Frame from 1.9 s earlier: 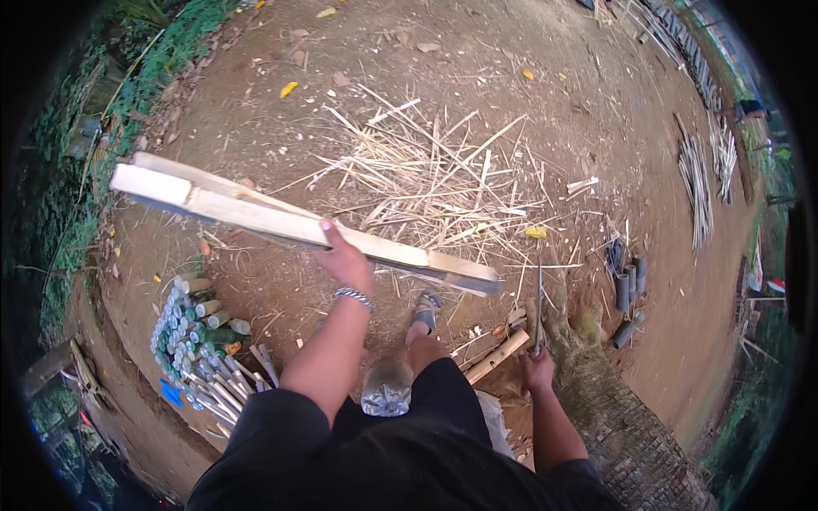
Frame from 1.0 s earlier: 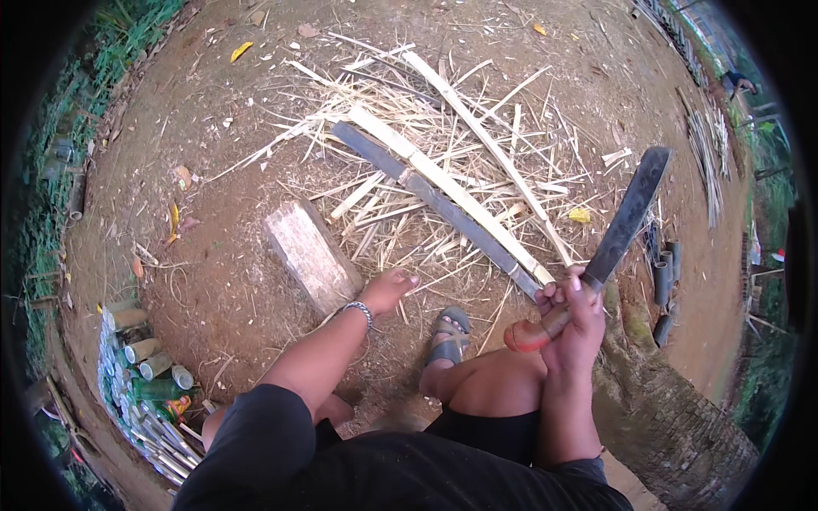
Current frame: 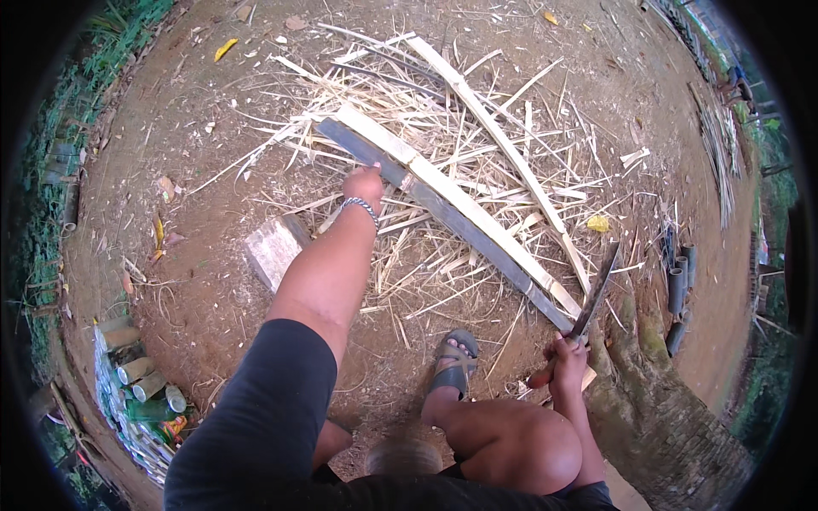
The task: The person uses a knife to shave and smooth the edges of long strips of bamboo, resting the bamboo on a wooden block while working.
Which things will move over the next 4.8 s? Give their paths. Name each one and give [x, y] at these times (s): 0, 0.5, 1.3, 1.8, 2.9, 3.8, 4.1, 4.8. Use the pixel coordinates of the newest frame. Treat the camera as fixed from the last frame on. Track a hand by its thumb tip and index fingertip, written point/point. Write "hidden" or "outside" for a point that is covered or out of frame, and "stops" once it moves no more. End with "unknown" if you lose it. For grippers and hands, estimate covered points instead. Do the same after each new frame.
machete with orange handle: [588, 310] [631, 336] [703, 449] [687, 483] [456, 452] [431, 449] [440, 449] hidden
wide bamboo strip with dark skin: [454, 220] [461, 275] hidden hidden hidden hidden hidden hidden
left hand: [377, 164]/[376, 169] [372, 226]/[378, 209] unknown
right hand: [558, 336]/[561, 334] [593, 354]/[595, 352] [679, 444]/[679, 442] [650, 491]/[657, 477] [426, 474]/[433, 470] [407, 468]/[418, 471] [416, 472]/[420, 465] unknown

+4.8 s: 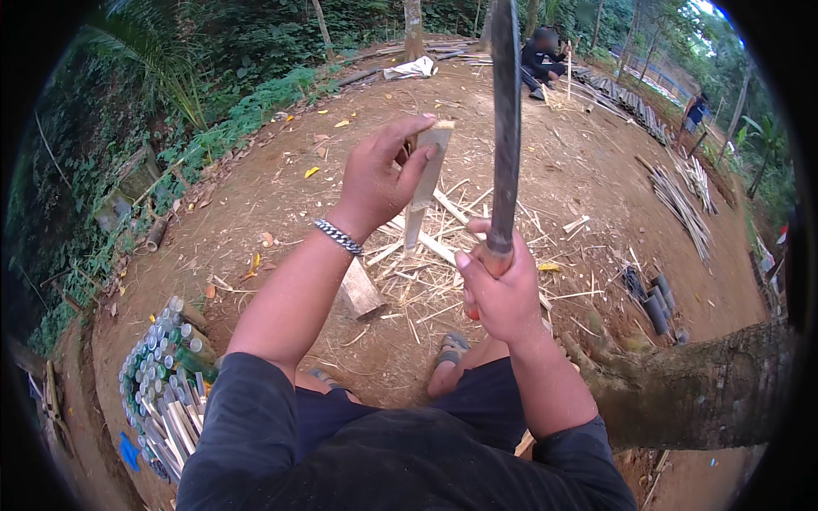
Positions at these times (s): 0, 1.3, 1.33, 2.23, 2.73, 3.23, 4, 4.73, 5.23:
machete with orange handle: [505, 179] [480, 165] [479, 165] [483, 162] [469, 149] [473, 162] [473, 141] [488, 139] [489, 106]
wide bamboo strip with dark skin: [423, 192] [446, 193] [446, 194] [449, 207] [437, 203] [445, 201] [442, 190] [459, 177] [459, 158]
left hand: [428, 155]/[427, 122] [449, 188]/[445, 144] [448, 189]/[445, 145] [460, 215]/[452, 166] [569, 104]/[602, 33] [592, 107]/[611, 43] [530, 90]/[544, 45] [456, 95]/[473, 69] [449, 81]/[440, 58]
right hand: [458, 260]/[469, 236] [445, 251]/[457, 232] [445, 251]/[457, 232] [457, 270]/[467, 251] [460, 263]/[463, 242] [481, 267]/[480, 250] [480, 247]/[482, 232] [500, 221]/[508, 216] [523, 171]/[527, 167]

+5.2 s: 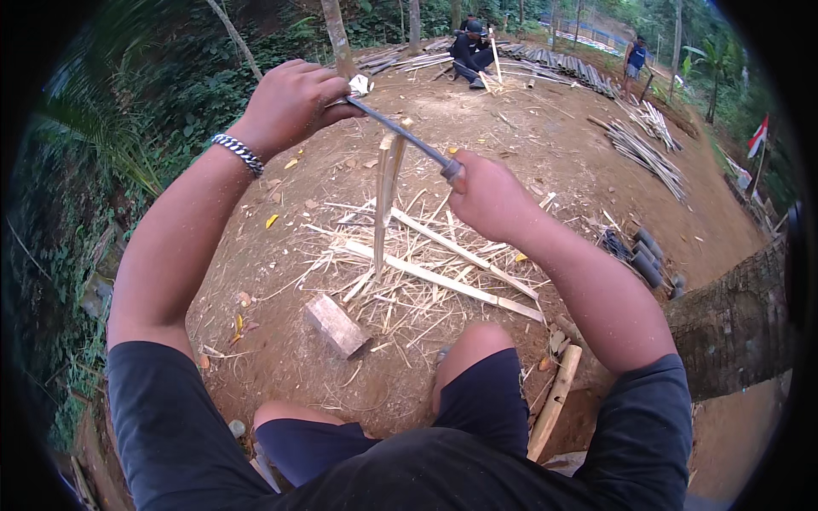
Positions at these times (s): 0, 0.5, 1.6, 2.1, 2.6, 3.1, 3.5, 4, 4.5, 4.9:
machete with orange handle: [404, 133] [377, 216] [384, 139] [367, 133] [367, 188] [388, 201] [391, 249] [394, 225] [384, 208] [393, 202]
wide bamboo strip with dark skin: [386, 198] [355, 202] [372, 170] [355, 163] [345, 188] [363, 205] [369, 215] [369, 202] [367, 189] [387, 182]
left hand: [355, 118]/[340, 96] [339, 186]/[332, 172] [348, 132]/[337, 121] [331, 96]/[335, 85] [339, 95]/[340, 83] [369, 117]/[372, 105] [371, 129]/[372, 116] [394, 114]/[396, 103] [380, 100]/[379, 83] [355, 161]/[363, 131]
right hand: [458, 191]/[461, 184] [407, 253]/[412, 250] [420, 163]/[419, 155] [396, 157]/[399, 151] [371, 223]/[379, 215] [403, 233]/[408, 228] [394, 269]/[398, 267] [418, 244]/[420, 242] [415, 228]/[417, 228] [426, 228]/[429, 232]

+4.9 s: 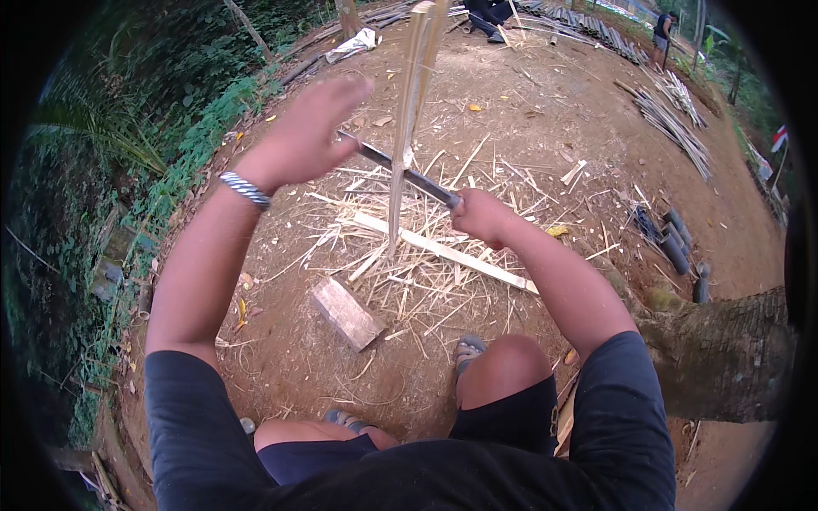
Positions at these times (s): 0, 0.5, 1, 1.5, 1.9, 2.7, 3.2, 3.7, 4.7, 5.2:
machete with orange handle: [412, 176] [422, 153] [413, 134] [389, 183] [390, 203] [378, 231] [394, 205] [399, 215] [397, 199] [397, 225]
wide bamboo strip with dark skin: [403, 151] [406, 130] [391, 118] [359, 140] [352, 155] [319, 164] [355, 155] [364, 153] hidden hidden
left hand: [358, 129]/[367, 86] [378, 142]/[374, 137] [372, 118]/[375, 107] [349, 4]/[349, 8] [334, 21]/[342, 43] [297, 19]/[313, 31] [389, 17]/[381, 21] [388, 9]/[388, 17] unknown
right hand: [454, 211]/[457, 214] [459, 182]/[456, 178] [445, 159]/[446, 157] [390, 224]/[403, 213] [388, 246]/[396, 239] [382, 252]/[387, 246] [423, 222]/[424, 221] [409, 247]/[414, 250] [387, 239]/[394, 237] [420, 250]/[422, 247]

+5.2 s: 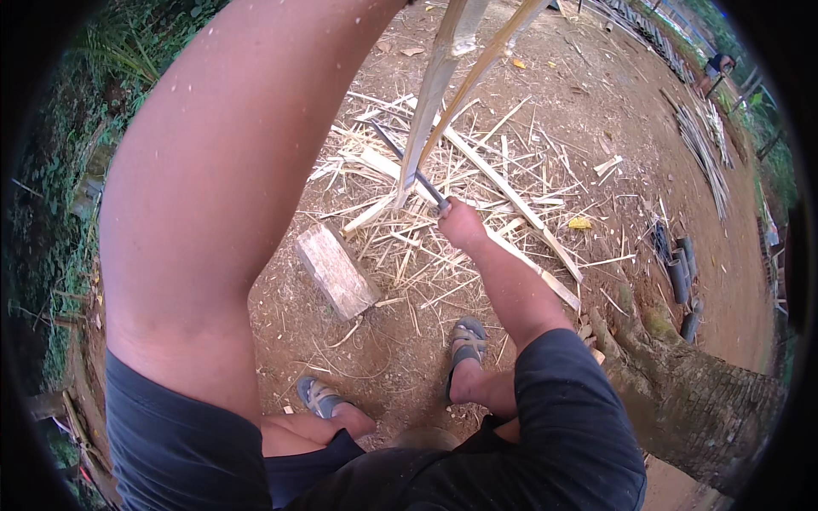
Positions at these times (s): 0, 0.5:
right hand: [443, 216]/[445, 212] [422, 221]/[429, 222]

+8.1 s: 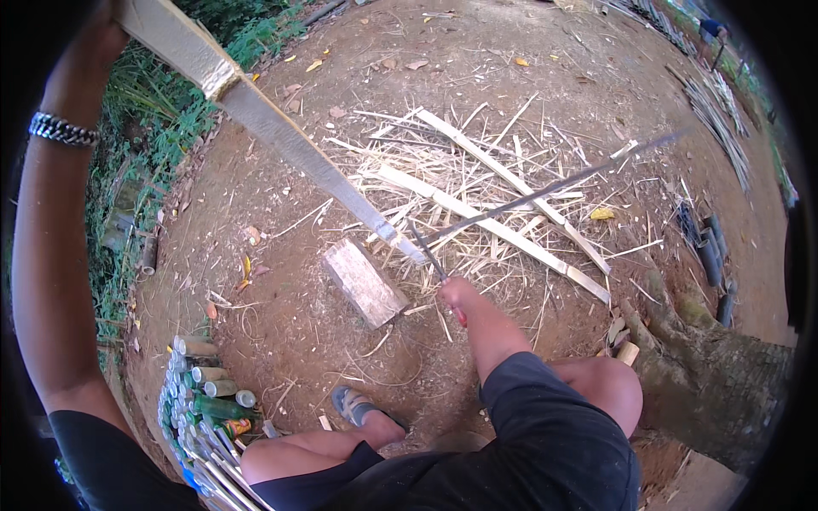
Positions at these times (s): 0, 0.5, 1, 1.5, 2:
machete with orange handle: [432, 259] [447, 280] [454, 274] [467, 271] [484, 310]
wide bamboo strip with dark skin: hidden hidden [163, 162] [201, 323] [226, 327]
thin bamboo sliver: [550, 189] [553, 229] stops
right hand: [439, 291]/[445, 293] [448, 301]/[453, 300] [440, 308]/[441, 311] [455, 302]/[456, 307] [466, 364]/[479, 361]

